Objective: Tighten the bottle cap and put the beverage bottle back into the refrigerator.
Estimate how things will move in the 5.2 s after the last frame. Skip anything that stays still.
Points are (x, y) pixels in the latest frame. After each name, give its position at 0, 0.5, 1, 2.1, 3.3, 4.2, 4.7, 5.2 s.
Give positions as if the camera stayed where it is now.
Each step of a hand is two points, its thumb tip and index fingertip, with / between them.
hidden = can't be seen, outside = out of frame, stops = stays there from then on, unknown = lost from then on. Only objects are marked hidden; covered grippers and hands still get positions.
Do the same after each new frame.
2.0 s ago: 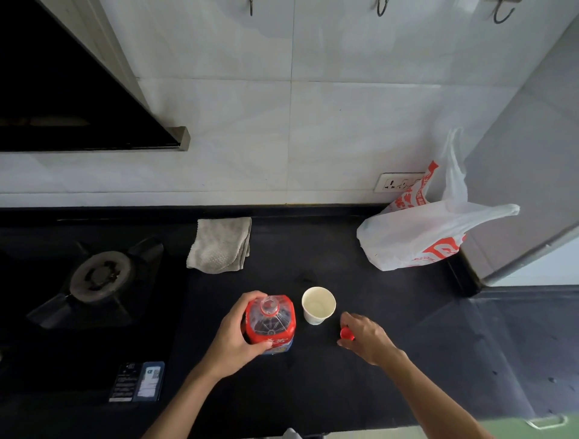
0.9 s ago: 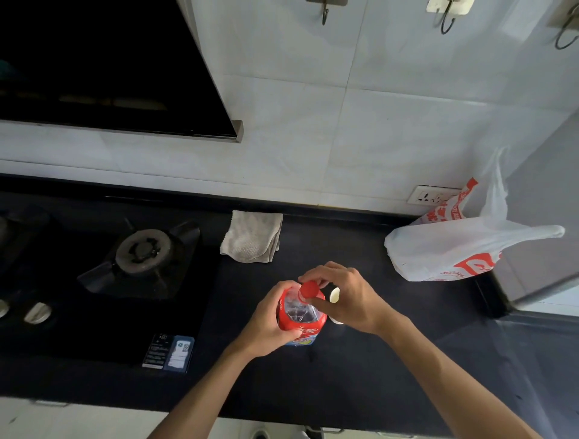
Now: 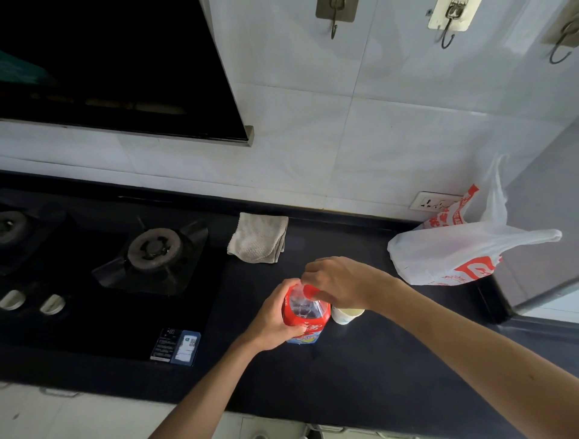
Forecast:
red-labelled iced tea bottle: (306, 316) (306, 316) (304, 316) (306, 316) (301, 313) (288, 217) (311, 246) (113, 397)
red bottle cap: (310, 291) (312, 288) (309, 286) (311, 288) (305, 286) (306, 148) (323, 148) (1, 227)
left hand: (306, 328)/(303, 286) (305, 328)/(304, 285) (304, 328)/(303, 284) (307, 327)/(303, 286) (305, 331)/(291, 280) (221, 222)/(251, 229) (208, 254)/(242, 253) outside/(42, 378)
right hand: (303, 291)/(302, 281) (303, 287)/(301, 267) (303, 291)/(308, 275) (308, 296)/(298, 274) (297, 322)/(300, 281) (293, 210)/(303, 160) (317, 236)/(316, 167) (111, 392)/(46, 255)

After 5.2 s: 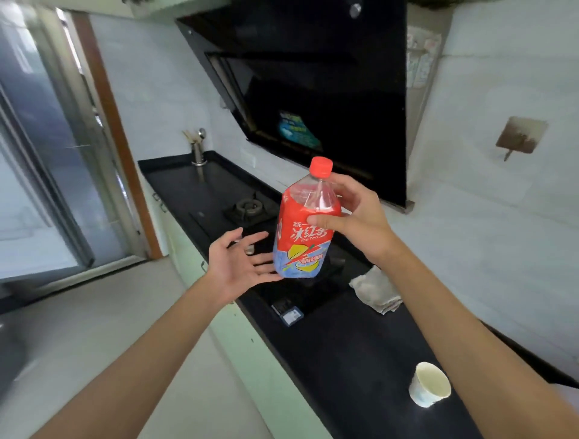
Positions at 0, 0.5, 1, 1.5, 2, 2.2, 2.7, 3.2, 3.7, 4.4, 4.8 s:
red-labelled iced tea bottle: (306, 228) (94, 219) outside outside outside outside outside outside outside outside outside
red bottle cap: (321, 167) (82, 139) outside outside outside outside outside outside outside outside outside
left hand: (250, 230)/(270, 236) (42, 239)/(95, 243) outside outside outside outside outside outside outside outside outside
right hand: (310, 221)/(319, 180) (102, 205)/(102, 156) outside outside outside outside outside outside outside outside outside

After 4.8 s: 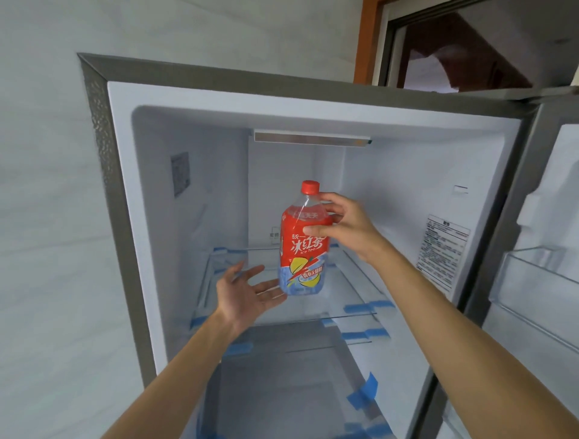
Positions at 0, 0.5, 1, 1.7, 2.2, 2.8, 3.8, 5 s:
red-labelled iced tea bottle: (304, 245) (291, 249) (286, 250) stops
red bottle cap: (310, 187) (294, 200) (289, 204) stops
left hand: (250, 263)/(269, 269) (244, 265)/(261, 272) (242, 264)/(257, 270) (254, 258)/(266, 264) (279, 293)/(266, 270) (248, 364)/(239, 327) outside unknown
right hand: (304, 232)/(312, 200) (289, 238)/(294, 209) (284, 237)/(289, 213) (285, 235)/(293, 213) (304, 290)/(314, 261) (306, 358)/(318, 314) outside unknown

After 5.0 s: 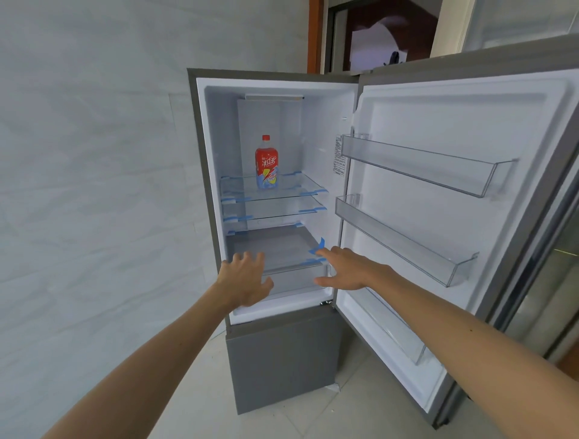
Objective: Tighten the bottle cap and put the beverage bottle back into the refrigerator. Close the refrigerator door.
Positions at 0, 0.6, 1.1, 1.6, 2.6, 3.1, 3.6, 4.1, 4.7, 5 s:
grey refrigerator door: (434, 222) (434, 222) (434, 222) (434, 222) (404, 218) (379, 232) (340, 228) (319, 223) (299, 198) (294, 192)
left hand: (271, 278)/(259, 259) (314, 312)/(307, 286) (436, 303)/(421, 270) (516, 269)/(493, 238) (485, 269)/(464, 231) (378, 278)/(365, 238) (322, 267)/(310, 230) (284, 247)/(263, 215) (233, 213)/(217, 196) (228, 207)/(208, 185)
right hand: (314, 280)/(317, 252) (369, 329)/(377, 291) (503, 341)/(511, 299) (555, 308)/(558, 273) (509, 316)/(503, 262) (448, 265)/(448, 210) (367, 203)/(369, 143) (295, 158)/(302, 102) (228, 130)/(222, 93) (218, 130)/(212, 98)

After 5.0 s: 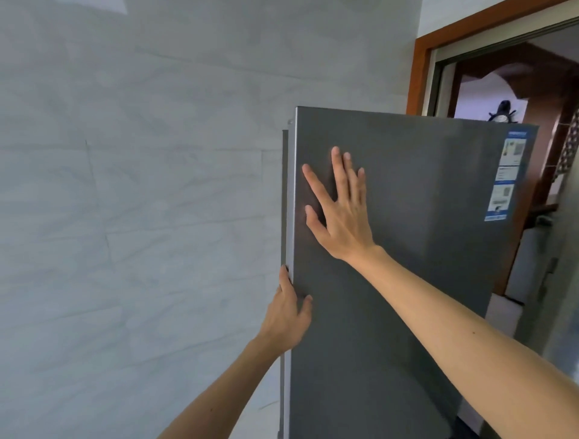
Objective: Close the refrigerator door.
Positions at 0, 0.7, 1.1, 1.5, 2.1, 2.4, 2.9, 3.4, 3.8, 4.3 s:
grey refrigerator door: (394, 276) (393, 256) (392, 250) (385, 247) (386, 248) (387, 250) (371, 256) (371, 256) (371, 256) hidden
left hand: (307, 296)/(287, 262) (296, 276)/(279, 246) (290, 271)/(278, 244) (290, 267)/(279, 241) (290, 265)/(276, 242) (283, 275)/(279, 246) (187, 334)/(171, 307) outside outside unknown
right hand: (309, 201)/(309, 164) (296, 196)/(297, 161) (294, 194)/(294, 160) (294, 193)/(294, 160) (294, 194)/(292, 161) (293, 197)/(292, 165) (224, 310)/(220, 277) (56, 420)/(75, 354) outside unknown

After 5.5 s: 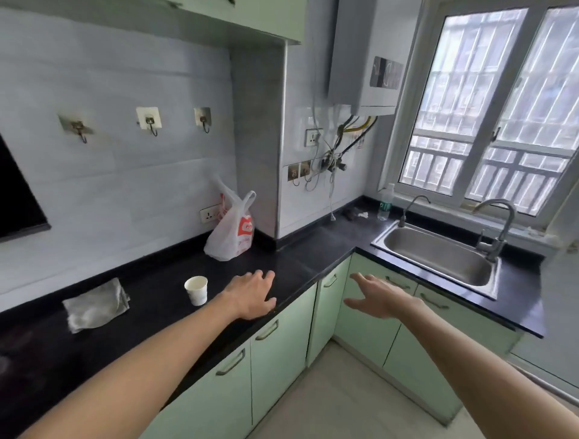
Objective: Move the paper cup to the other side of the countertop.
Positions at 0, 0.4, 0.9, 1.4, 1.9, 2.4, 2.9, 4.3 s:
white paper cup: (196, 291) (196, 291) (196, 291) (196, 291) (196, 291) (196, 291) (196, 291) (174, 248)
left hand: (276, 296)/(271, 269) (215, 280)/(209, 258) (176, 267)/(169, 248) (164, 258)/(154, 245) (167, 254)/(152, 248) (174, 288)/(159, 284) (183, 297)/(173, 295) (147, 255)/(163, 259)
right hand: (343, 300)/(350, 272) (272, 279)/(277, 253) (237, 261)/(242, 238) (209, 245)/(208, 227) (203, 244)/(199, 231) (204, 279)/(198, 268) (200, 296)/(199, 271) (166, 257)/(171, 234)

